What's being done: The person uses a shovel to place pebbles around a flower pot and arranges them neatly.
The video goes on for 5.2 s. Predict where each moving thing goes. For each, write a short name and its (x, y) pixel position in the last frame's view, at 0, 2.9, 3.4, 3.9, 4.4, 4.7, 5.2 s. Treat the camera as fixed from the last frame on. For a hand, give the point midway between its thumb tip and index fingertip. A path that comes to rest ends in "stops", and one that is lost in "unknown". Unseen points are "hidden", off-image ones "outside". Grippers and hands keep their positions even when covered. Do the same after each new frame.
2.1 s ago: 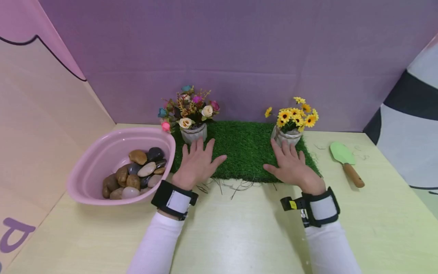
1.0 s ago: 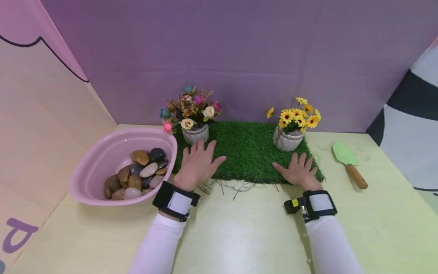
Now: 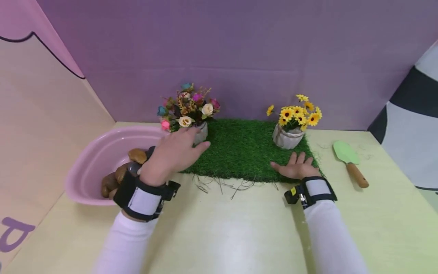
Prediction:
pink plastic basin of pebbles: (118, 166) hidden hidden (121, 179) (122, 183) stops

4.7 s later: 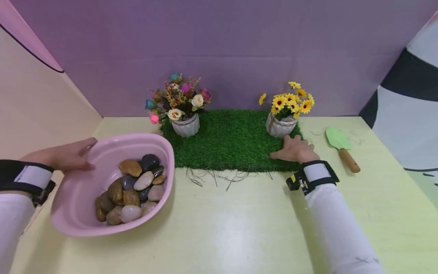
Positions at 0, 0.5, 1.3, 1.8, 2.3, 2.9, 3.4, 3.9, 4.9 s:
pink plastic basin of pebbles: (114, 185) (114, 185) (117, 191) (120, 195) (121, 196) (134, 202) (149, 204) (158, 204) (185, 200)
left hand: (98, 159) (100, 157) (104, 160) (109, 163) (108, 163) (119, 164) (129, 166) (137, 166) (159, 163)

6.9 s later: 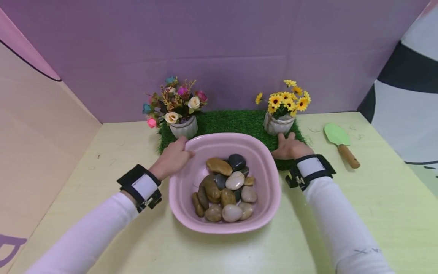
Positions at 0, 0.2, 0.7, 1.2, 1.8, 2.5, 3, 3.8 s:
left hand: (193, 150) (195, 150) (197, 150) (197, 150) (192, 142) (190, 149) (171, 160) (166, 154)
right hand: (275, 144) (275, 144) (276, 143) (276, 143) (276, 143) (275, 141) (277, 142) (322, 126)

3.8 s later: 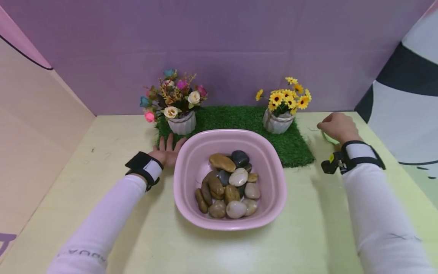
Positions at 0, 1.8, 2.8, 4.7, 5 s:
green trowel with wooden handle: (333, 141) (330, 138) (331, 140) (331, 91) (321, 91)
left hand: (163, 150) (164, 153) (168, 157) stops
right hand: (322, 125) (332, 136) (337, 132) (340, 79) (331, 76)

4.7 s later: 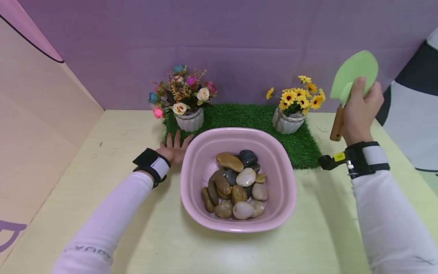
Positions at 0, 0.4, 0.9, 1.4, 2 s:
green trowel with wooden handle: (348, 91) (337, 91) (325, 86) (311, 88) hidden
left hand: (177, 155) (175, 154) (172, 151) (193, 141) unknown
right hand: (358, 78) (349, 75) (337, 71) (322, 72) unknown

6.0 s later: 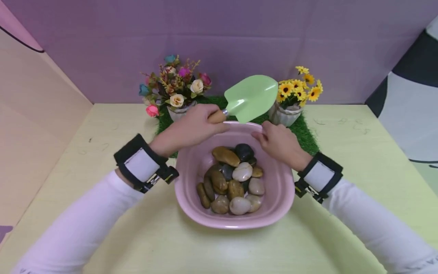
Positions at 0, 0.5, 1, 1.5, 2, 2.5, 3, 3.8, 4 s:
pink plastic basin of pebbles: (235, 175) (235, 175) (235, 174) (236, 174) (236, 174) (248, 173) stops
green trowel with wooden handle: (237, 107) (229, 133) (220, 142) (220, 140) (218, 142) (231, 143) (220, 140) (219, 146) (220, 146)
left hand: (221, 125) (215, 139) (209, 144) (213, 141) (212, 147) (223, 145) (209, 141) (210, 148) (209, 148)
right hand: (260, 136) (261, 134) (260, 136) (260, 136) (260, 136) (270, 136) stops

